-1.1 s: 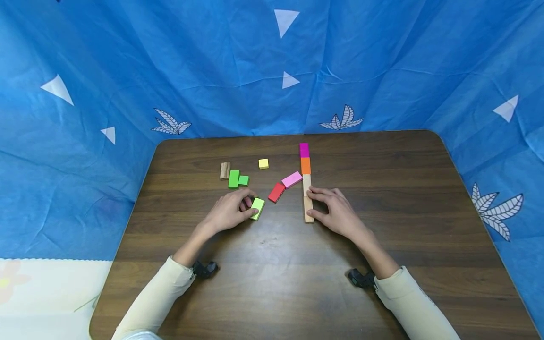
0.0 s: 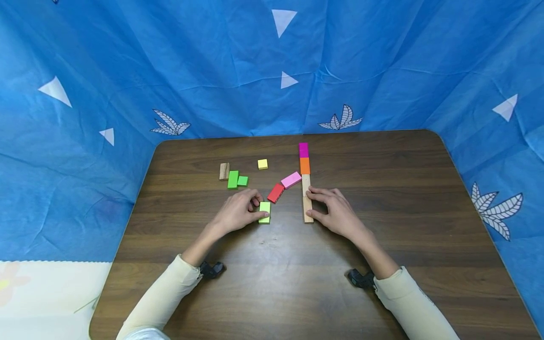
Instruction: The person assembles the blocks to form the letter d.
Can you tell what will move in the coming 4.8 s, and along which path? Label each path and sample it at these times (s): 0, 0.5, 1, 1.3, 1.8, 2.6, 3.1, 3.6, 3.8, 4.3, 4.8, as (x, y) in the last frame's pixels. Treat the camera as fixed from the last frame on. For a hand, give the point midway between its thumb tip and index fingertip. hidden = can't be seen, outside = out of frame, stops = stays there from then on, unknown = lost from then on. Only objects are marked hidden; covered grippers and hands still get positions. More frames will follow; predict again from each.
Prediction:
left hand: (264, 211) (264, 210) (264, 209) (264, 209) (264, 208) (265, 208) (265, 208) (265, 207) (264, 206) (243, 195) (231, 181)

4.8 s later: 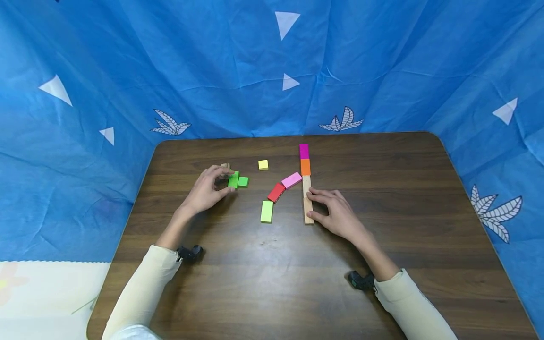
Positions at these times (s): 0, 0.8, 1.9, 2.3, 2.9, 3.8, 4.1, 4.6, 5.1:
natural wooden block: (224, 169) (224, 171) (222, 182) (228, 189) (245, 208) (266, 235) (266, 239) stops
left hand: (232, 182) (224, 171) (222, 183) (228, 190) (246, 210) (268, 239) (269, 244) (265, 245) (262, 257)

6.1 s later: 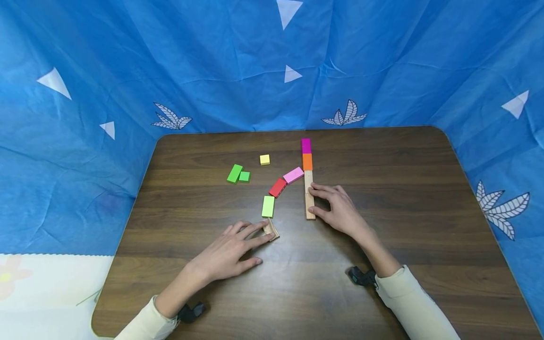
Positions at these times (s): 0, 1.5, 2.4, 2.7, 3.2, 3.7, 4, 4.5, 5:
left hand: (267, 250) (269, 249) (271, 248) (271, 249) (271, 249) (271, 249) (272, 248) (251, 212) (235, 173)

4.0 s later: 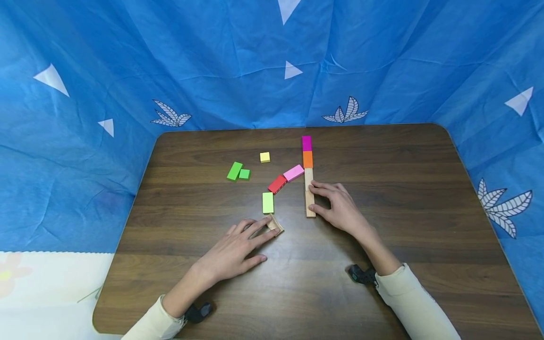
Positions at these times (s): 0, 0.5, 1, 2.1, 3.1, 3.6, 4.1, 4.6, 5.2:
green rectangular block: (235, 171) (235, 171) (235, 171) (231, 173) (257, 197) (274, 211) (293, 231) (295, 235) (296, 231)
left hand: (271, 247) (250, 210) (235, 171) (231, 172) (258, 198) (275, 213) (295, 233) stops

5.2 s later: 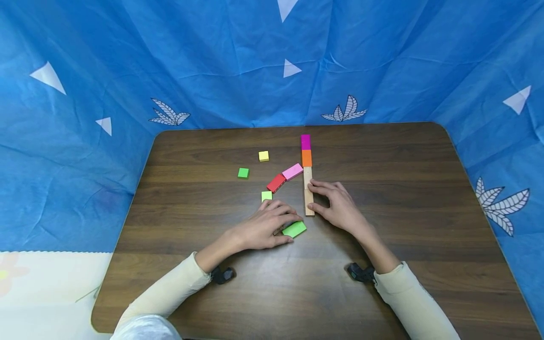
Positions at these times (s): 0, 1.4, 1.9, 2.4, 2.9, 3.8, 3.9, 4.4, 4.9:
left hand: (298, 233) (297, 236) (281, 249) stops
right hand: (309, 197) (309, 197) (309, 196) (308, 197) (309, 195) (292, 170) (290, 167) (273, 157) (263, 154)

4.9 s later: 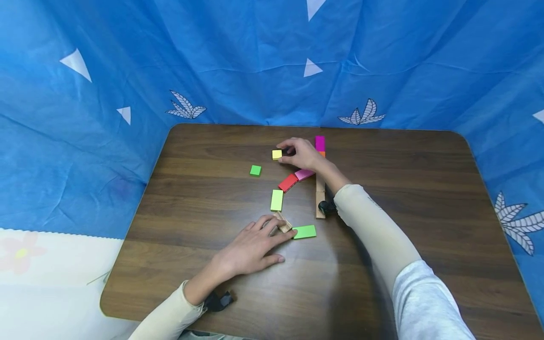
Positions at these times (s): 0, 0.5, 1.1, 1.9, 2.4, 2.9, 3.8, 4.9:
small yellow square block: (277, 154) (277, 154) (280, 156) (285, 176) (297, 183) (311, 192) (325, 220) (324, 226)
right hand: (277, 153) (276, 155) (280, 156) (285, 176) (297, 185) (311, 194) (325, 224) (325, 232)

